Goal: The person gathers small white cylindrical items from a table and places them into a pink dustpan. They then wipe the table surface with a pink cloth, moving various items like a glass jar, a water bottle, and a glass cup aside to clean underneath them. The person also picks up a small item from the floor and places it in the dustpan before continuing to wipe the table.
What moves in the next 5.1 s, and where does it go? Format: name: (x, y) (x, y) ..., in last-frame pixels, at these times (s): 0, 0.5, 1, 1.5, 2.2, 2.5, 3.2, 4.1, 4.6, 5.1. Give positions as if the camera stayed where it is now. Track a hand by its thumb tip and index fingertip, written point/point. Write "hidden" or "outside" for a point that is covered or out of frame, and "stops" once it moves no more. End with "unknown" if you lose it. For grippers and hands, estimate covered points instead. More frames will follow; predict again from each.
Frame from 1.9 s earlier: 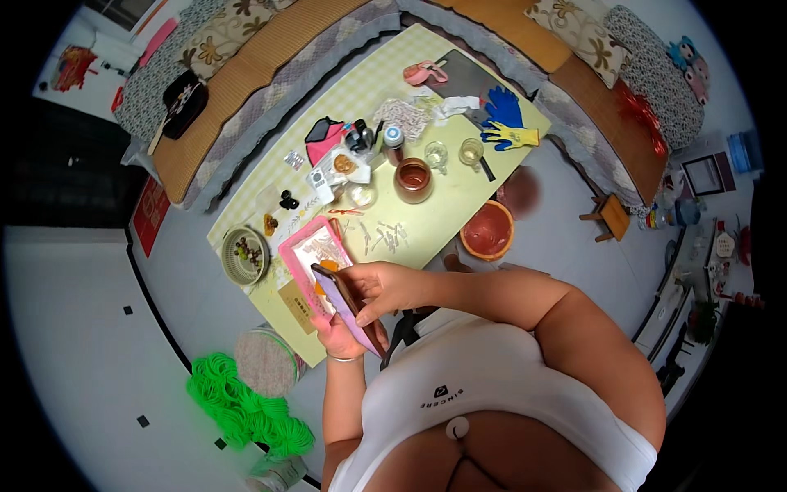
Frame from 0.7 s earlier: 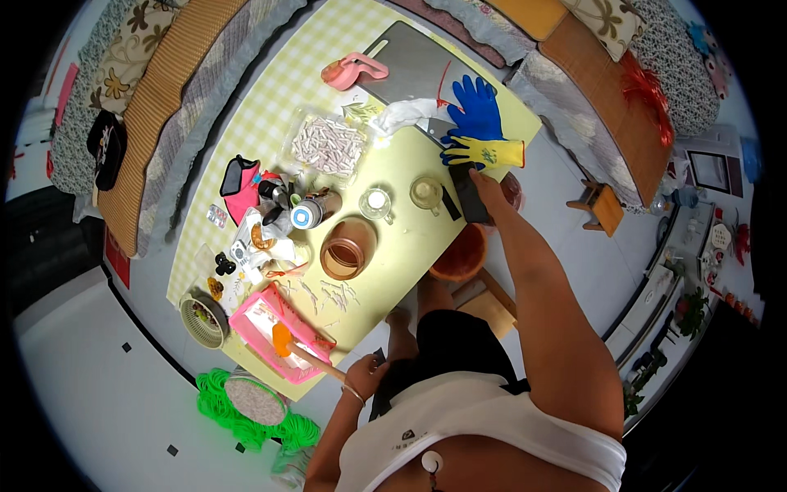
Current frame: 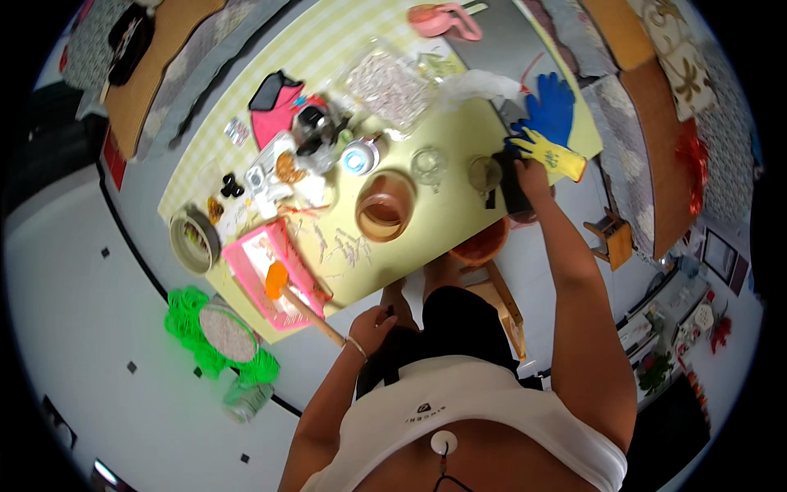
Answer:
pink plastic basket tray: (274, 276) (272, 280) (300, 263) (293, 286) (261, 311) stops
orange mallet with wooden handle: (291, 298) (291, 298) (307, 285) (301, 307) (274, 327) stops
left hand: (394, 319)/(385, 312) (343, 309)/(334, 302) (296, 312)/(284, 319) (300, 335)/(292, 326) (258, 345)/(245, 346) (299, 249)/(290, 233) (305, 246)/(296, 225) (344, 266)/(319, 236) (337, 247)/(327, 230) (338, 258)/(332, 242)
right hand: (515, 160)/(523, 164) (471, 234)/(470, 228) (350, 276)/(358, 272) (322, 331)/(324, 323) (330, 248)/(318, 237) (324, 218)/(314, 206) (388, 253)/(373, 231) (367, 256)/(359, 225) (335, 249)/(333, 231) (355, 225)/(346, 227)

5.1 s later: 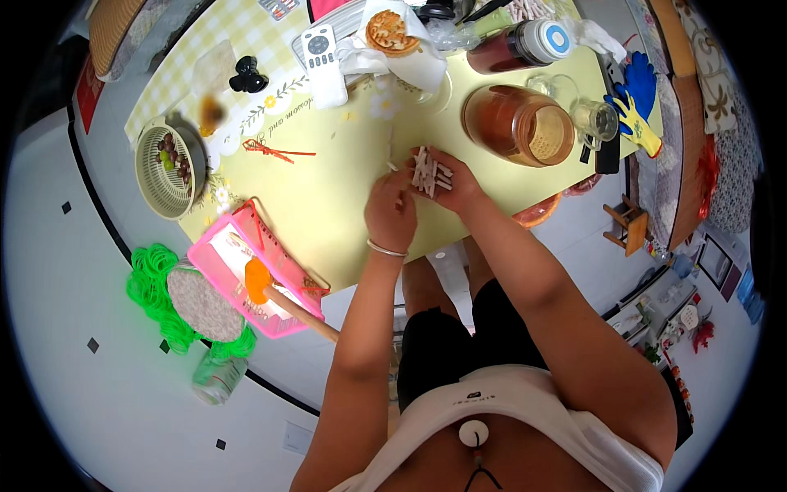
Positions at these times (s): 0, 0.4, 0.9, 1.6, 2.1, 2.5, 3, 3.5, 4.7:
bunch of small white sticks: (429, 173) (450, 180) (462, 191) (478, 187) (466, 190) (467, 208) (436, 205) (468, 201) (485, 184)
left hand: (407, 193)/(403, 168) (389, 153)/(383, 146) (398, 174)/(400, 170) (429, 150)/(428, 140) (380, 198)/(371, 195) (394, 219)/(394, 201) (398, 204)/(386, 203) (401, 202)/(399, 192) (435, 208)/(424, 205)
right hand: (434, 149)/(417, 152) (453, 157)/(441, 163) (464, 169)/(444, 176) (482, 165)/(460, 173) (467, 170)/(450, 177) (462, 197)/(452, 200) (431, 191)/(422, 191) (459, 190)/(454, 185) (478, 165)/(464, 166)

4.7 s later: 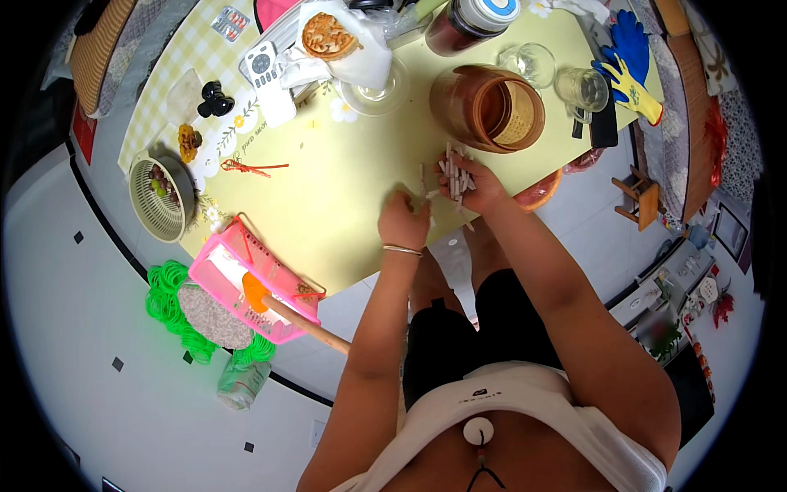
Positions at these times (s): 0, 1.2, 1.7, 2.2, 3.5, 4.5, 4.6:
bunch of small white sticks: (455, 177) (528, 200) outside hidden hidden hidden hidden
small wooden chair with backrest: (536, 258) (536, 258) (536, 258) (536, 258) (536, 258) (559, 290) (559, 283)
left hand: (419, 203)/(408, 202) (416, 178)/(398, 158) (395, 159)/(352, 143) (391, 157)/(347, 141) (363, 139)/(322, 127) (360, 132)/(319, 122) (358, 132)/(318, 122)
right hand: (457, 155)/(443, 158) (528, 194)/(516, 189) outside (581, 189)/(573, 187) (551, 280)/(564, 271) (580, 341)/(581, 334) (572, 336)/(573, 331)

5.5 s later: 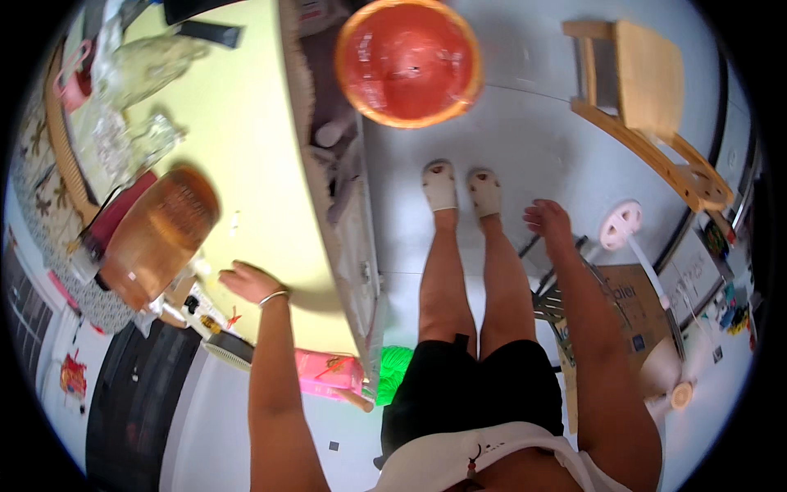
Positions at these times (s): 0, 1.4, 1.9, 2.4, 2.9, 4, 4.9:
left hand: (234, 261)/(223, 271) (228, 278)/(216, 269) (238, 270)/(224, 278) (253, 252)/(231, 268) (246, 250)/(228, 266) (548, 265)/(547, 241) (501, 179)/(514, 183)
right hand: (539, 205)/(534, 202) (453, 116)/(459, 114) (461, 179)/(462, 178) (109, 203)/(120, 183) (289, 219)/(287, 207) (550, 210)/(556, 205) (526, 198)/(524, 197)

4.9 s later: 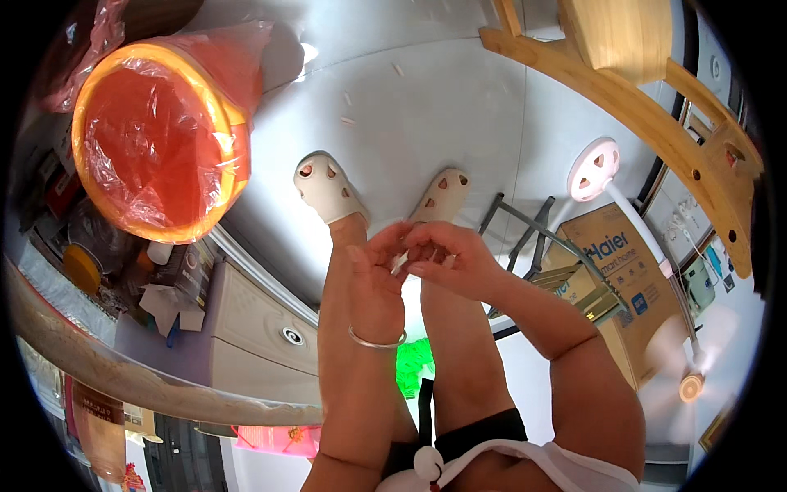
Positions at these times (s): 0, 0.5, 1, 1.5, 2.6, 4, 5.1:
small wooden chair with backrest: (646, 86) (646, 86) (646, 86) (646, 86) (646, 86) (612, 5) outside
small white stick: (348, 121) (348, 121) (348, 121) (348, 121) (369, 105) hidden hidden
left hand: (358, 246)/(391, 229) (369, 250)/(394, 257) (362, 256)/(384, 257) (337, 254)/(360, 249) (355, 258)/(375, 261) (418, 332)/(426, 334) unknown
right hand: (422, 240)/(421, 235) (395, 72)/(402, 61) (365, 97)/(366, 92) (371, 166)/(372, 161) (377, 122)/(373, 113) (671, 110)/(668, 101) (636, 272)/(625, 268)

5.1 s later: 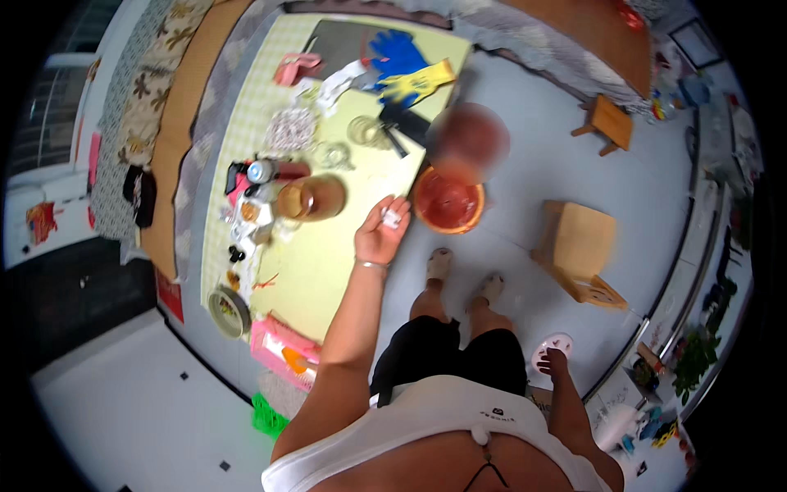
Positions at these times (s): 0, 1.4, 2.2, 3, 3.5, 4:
pink cloth with black trim: (236, 182) (236, 182) (236, 182) (236, 182) (243, 182) (188, 209)
left hand: (375, 210)/(390, 198) (330, 363)/(338, 360) (302, 341)/(285, 348) (236, 233)/(234, 234) (247, 176)/(256, 185) (166, 228)/(178, 218)
right hand: (547, 348)/(543, 352) (582, 271)/(585, 272) (559, 250)/(564, 248) (493, 208)/(496, 208) (488, 290)/(492, 289) (467, 262)/(470, 260)

